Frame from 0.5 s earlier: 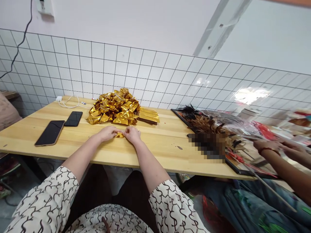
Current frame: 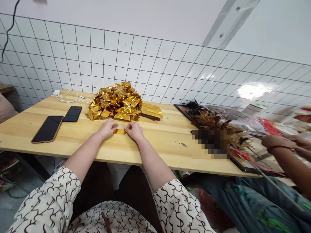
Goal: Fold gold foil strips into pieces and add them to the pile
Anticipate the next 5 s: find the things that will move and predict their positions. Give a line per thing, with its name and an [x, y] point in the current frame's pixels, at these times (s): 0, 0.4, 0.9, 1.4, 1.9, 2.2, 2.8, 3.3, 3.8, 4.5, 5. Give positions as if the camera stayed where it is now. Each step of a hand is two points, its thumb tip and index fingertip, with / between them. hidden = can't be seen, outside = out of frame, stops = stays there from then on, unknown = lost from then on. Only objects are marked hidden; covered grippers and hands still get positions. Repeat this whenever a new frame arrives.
left hand: [113, 129]/[118, 127] [113, 129]/[113, 130] [110, 128]/[113, 129] [111, 129]/[110, 125] [111, 129]/[111, 126] [111, 128]/[112, 128] [110, 128]/[113, 130] [120, 132]/[121, 132] [119, 132]/[118, 132] [110, 126]/[109, 127] [110, 128]/[109, 128]
right hand: [125, 128]/[126, 130] [125, 128]/[126, 130] [125, 127]/[126, 130] [125, 128]/[125, 125] [125, 127]/[125, 127] [126, 127]/[124, 127] [129, 129]/[123, 129] [126, 130]/[123, 131] [121, 130]/[119, 129] [125, 127]/[124, 129] [125, 130]/[125, 131]

